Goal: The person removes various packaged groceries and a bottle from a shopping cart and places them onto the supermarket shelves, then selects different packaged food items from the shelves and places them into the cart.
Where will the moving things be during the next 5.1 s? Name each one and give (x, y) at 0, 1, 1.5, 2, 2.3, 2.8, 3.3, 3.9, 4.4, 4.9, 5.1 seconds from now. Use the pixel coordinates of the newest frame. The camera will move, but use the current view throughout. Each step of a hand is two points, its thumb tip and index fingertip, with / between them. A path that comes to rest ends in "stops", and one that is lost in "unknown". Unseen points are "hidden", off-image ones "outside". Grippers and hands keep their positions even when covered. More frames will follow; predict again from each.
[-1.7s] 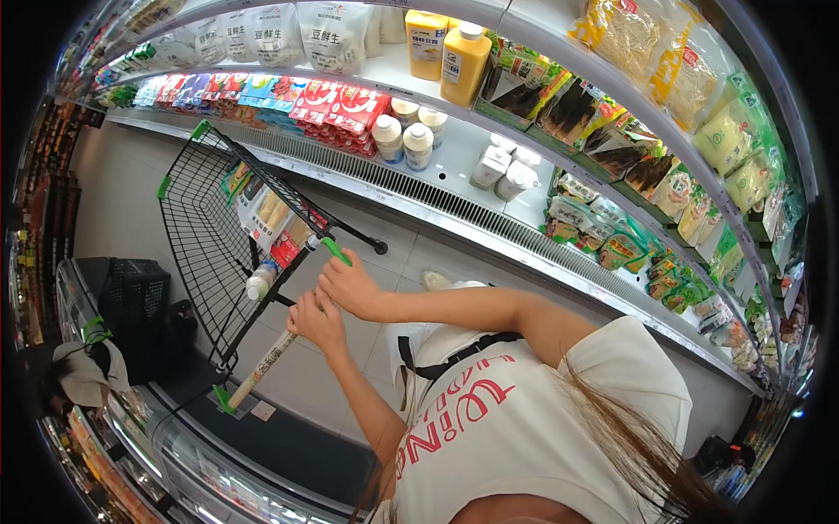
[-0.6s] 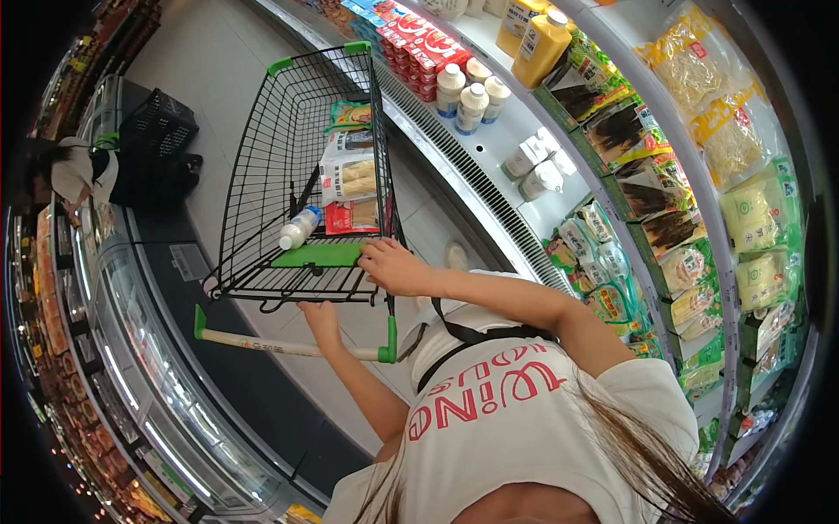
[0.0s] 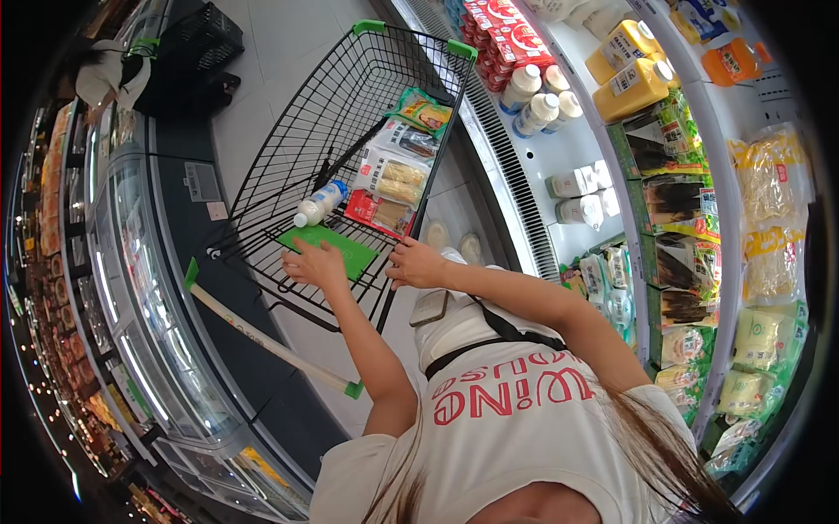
white drink bottle with blue label: (320, 203) (300, 182) (346, 188) (434, 131) (497, 143) (551, 165) (566, 134) (570, 147) stops
left hand: (323, 245)/(288, 239) (313, 200)/(306, 198) (338, 213)/(344, 216) (373, 151)/(381, 142) (427, 147)/(423, 131) (531, 166)/(526, 166) (556, 166)/(551, 158) (379, 268)/(361, 257) (353, 312)/(346, 311) (363, 335)/(358, 329) (381, 351)/(375, 346)
right hand: (394, 290)/(400, 275) (307, 204)/(294, 196) (342, 184)/(334, 172) (505, 95)/(502, 86) (567, 126)/(563, 134) (568, 156)/(575, 155) (575, 130)/(585, 122) (445, 227)/(440, 208) (369, 333)/(360, 316) (385, 356)/(384, 338) (397, 372)/(399, 354)

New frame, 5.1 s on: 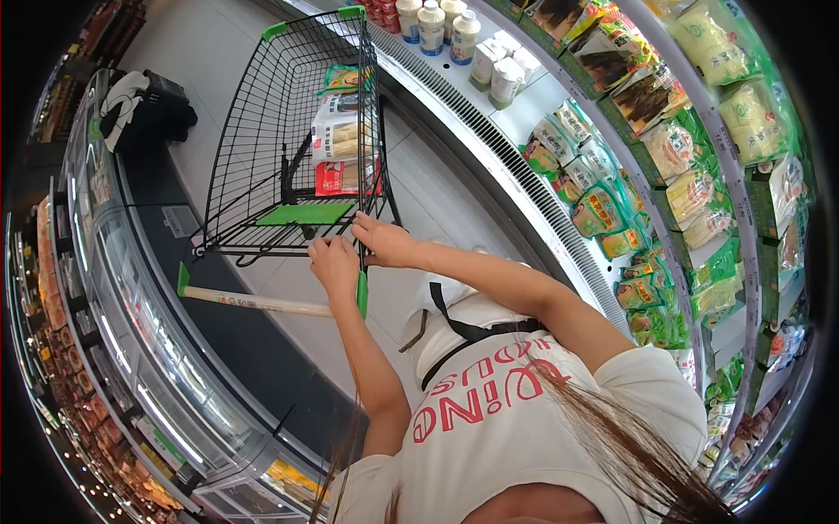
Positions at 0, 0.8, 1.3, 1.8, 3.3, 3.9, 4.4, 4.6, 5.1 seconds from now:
black wire shopping cart with green trim: (302, 151) (372, 226) (429, 293) (462, 332) (480, 337) stops
green and yellow pickled cabbage pouch: (342, 80) (342, 80) (342, 80) (342, 80) (502, 268) (494, 288) (599, 314) (612, 320) (620, 290)
left hand: (345, 241)/(341, 244) (433, 348)/(427, 345) (482, 414)/(475, 409) (526, 400)/(512, 392) (515, 294)/(520, 288) (508, 300)/(512, 294) (576, 333)/(567, 316) (603, 331)/(596, 315) (611, 293)/(606, 284)
right hand: (369, 261)/(360, 236) (452, 362)/(451, 344) (494, 419)/(495, 409) (532, 374)/(531, 360) (496, 260)/(499, 243) (496, 281)/(496, 278) (634, 350)/(633, 339) (646, 357)/(648, 345) (649, 307)/(650, 304)

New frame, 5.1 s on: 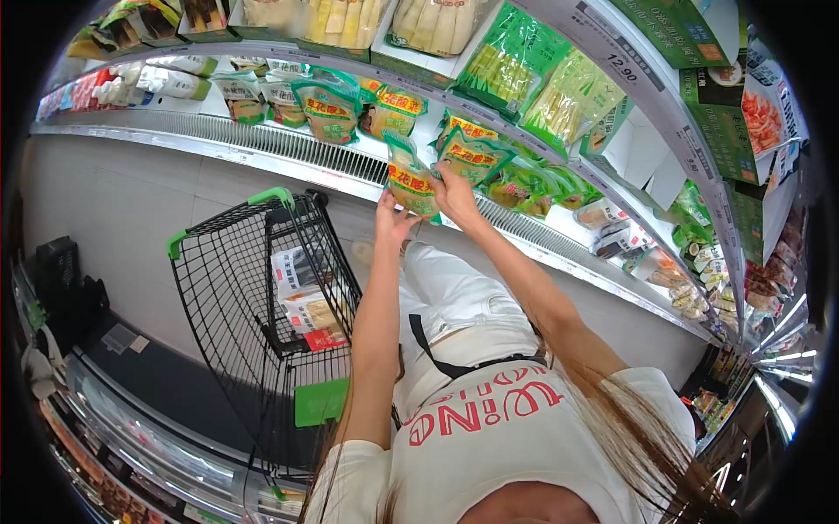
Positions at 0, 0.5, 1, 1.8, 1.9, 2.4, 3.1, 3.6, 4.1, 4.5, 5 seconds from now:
black wire shopping cart with green trim: (275, 321) (275, 321) (284, 344) (320, 362) (332, 364) (407, 377) (495, 398) (528, 401) (542, 409) (518, 382) (518, 382)
green and yellow pickled cabbage pouch: (412, 179) (386, 130) (387, 136) (387, 136) (387, 136) (387, 136) (387, 136) hidden hidden hidden hidden
white corn packet: (311, 312) (311, 312) (311, 312) (311, 312) (311, 312) (311, 312) (311, 312) (311, 312) (311, 312) (511, 354) (513, 359)
left hand: (392, 192)/(391, 185) (390, 167)/(384, 161) (356, 350)/(338, 347) (403, 400)/(398, 394) (415, 401)/(410, 396) (487, 401)/(483, 400) (556, 399)/(553, 399) (573, 394)/(571, 390) (529, 370)/(529, 366) (530, 351)/(523, 349) (542, 371)/(530, 369)
right hand: (433, 176)/(436, 171) (406, 139)/(410, 122) (352, 343)/(340, 336) (404, 400)/(396, 394) (416, 400)/(408, 394) (491, 401)/(484, 398) (559, 395)/(555, 394) (585, 393)/(583, 392) (590, 398)/(586, 390) (546, 366)/(540, 356) (524, 366)/(521, 354)

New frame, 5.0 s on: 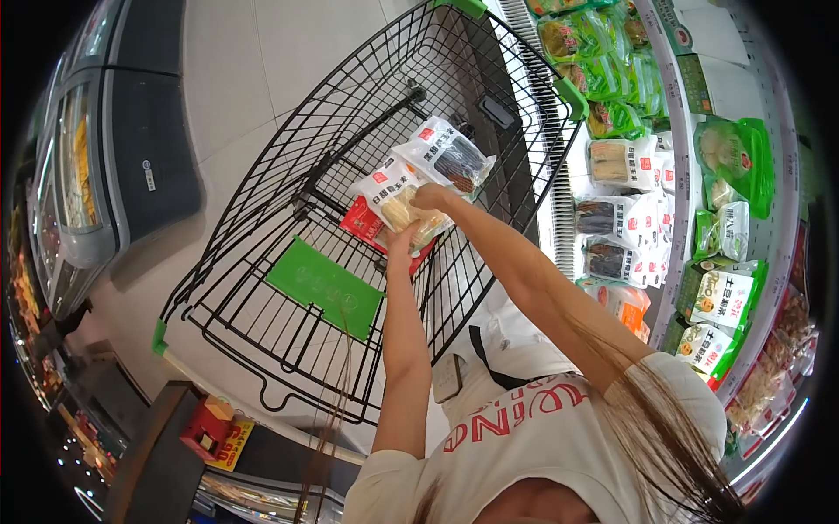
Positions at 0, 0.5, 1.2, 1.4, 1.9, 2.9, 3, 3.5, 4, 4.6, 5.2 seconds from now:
white corn packet: (400, 200) (405, 218) (612, 195) (607, 177) stops
black corn packet: (450, 156) (450, 156) (450, 156) (450, 156) (450, 156) (445, 164) (446, 164) (461, 159) (480, 164) (461, 206) (591, 275)
left hand: (421, 222)/(409, 214) (414, 279)/(395, 241) (626, 227)/(602, 190) (619, 199)/(600, 167) (624, 218)/(624, 204) (462, 186)/(456, 183) (461, 184)/(455, 184) (465, 169)/(449, 165) (487, 176)/(472, 159) (444, 230)/(445, 209) (561, 267)/(553, 233)
right hand: (406, 205)/(415, 199) (438, 170)/(432, 175) (675, 230)/(668, 230) (649, 199)/(641, 197) (626, 205)/(622, 206) (427, 136)/(411, 122) (428, 134)/(419, 127) (442, 136)/(431, 135) (488, 141)/(476, 133) (517, 178)/(526, 176) (666, 363)/(667, 358)

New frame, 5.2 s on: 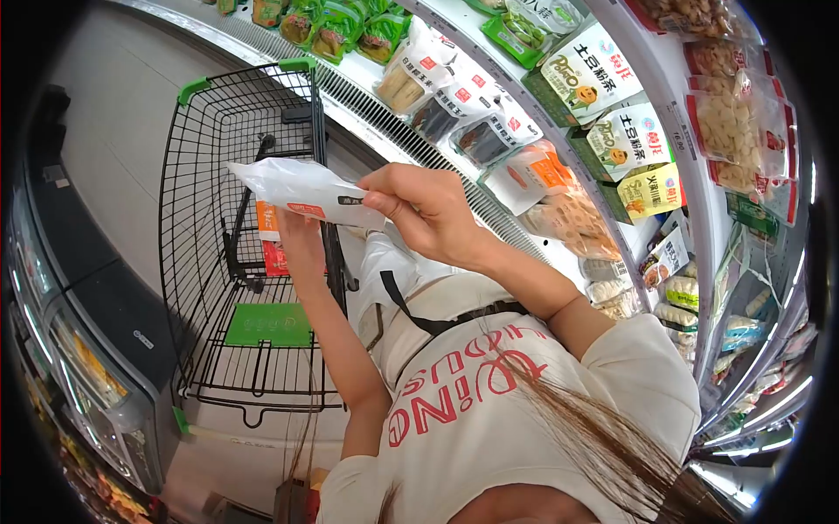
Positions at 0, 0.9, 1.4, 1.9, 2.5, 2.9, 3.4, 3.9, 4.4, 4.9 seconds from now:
black corn packet: (304, 191) (488, 142) (486, 143) stops
orange and white rice cake packet: (269, 221) (269, 221) (269, 221) (269, 221) (293, 215) (284, 226) (248, 220) (365, 215) (481, 252) (532, 194)
left hand: (291, 205)/(290, 185) (464, 162)/(453, 159) (474, 170)/(473, 166) (259, 256)/(260, 250) (300, 235)/(299, 233) (290, 247)/(288, 245) (253, 270)/(256, 255) (358, 291)/(347, 264) (447, 252)/(462, 248) (507, 189)/(502, 187)
right hand: (370, 200)/(370, 194) (530, 140)/(531, 143) (488, 166)/(495, 147) (268, 198)/(268, 192) (300, 213)/(305, 194) (281, 218)/(285, 208) (259, 225)/(269, 222) (423, 242)/(424, 235) (527, 257)/(525, 259) (565, 217)/(562, 212)

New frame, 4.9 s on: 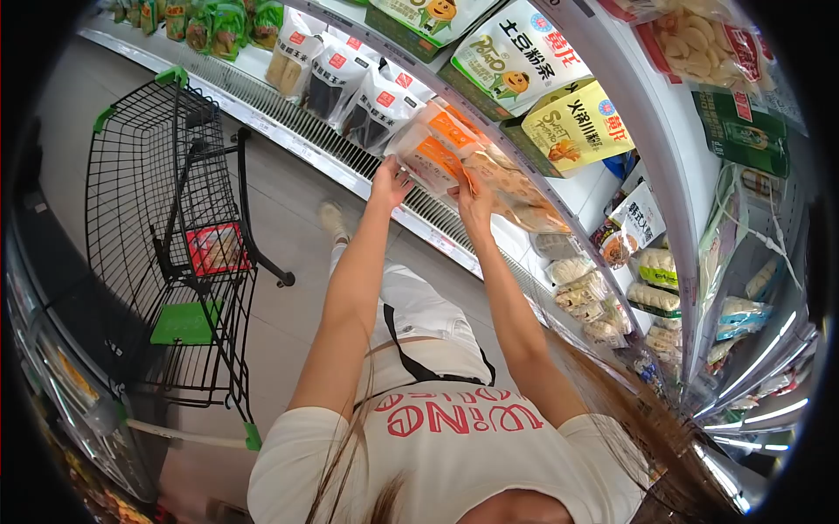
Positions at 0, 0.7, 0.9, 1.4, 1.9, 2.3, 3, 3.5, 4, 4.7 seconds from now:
black wire shopping cart with green trim: (177, 242) (177, 242) (177, 242) (173, 263) (167, 238) (178, 249) (222, 275) (291, 315) (363, 359) (442, 385)
orange and white rice cake packet: (431, 157) (430, 138) stops
left hand: (393, 154)/(396, 154) (423, 156)/(417, 144) (396, 186)/(395, 168) (232, 348)/(213, 355) (244, 364)/(231, 353) (253, 409)/(252, 400) (359, 414)/(346, 407) (454, 431)/(445, 429) (510, 445)/(500, 442) (541, 444)/(538, 444)
right hand: (458, 175)/(455, 169) (459, 153)/(461, 152) (451, 145)/(457, 135) (349, 281)/(341, 269) (251, 371)/(244, 355) (266, 421)/(268, 405) (383, 419)/(378, 408) (496, 414)/(491, 409) (544, 429)/(539, 427) (572, 433)/(571, 430)

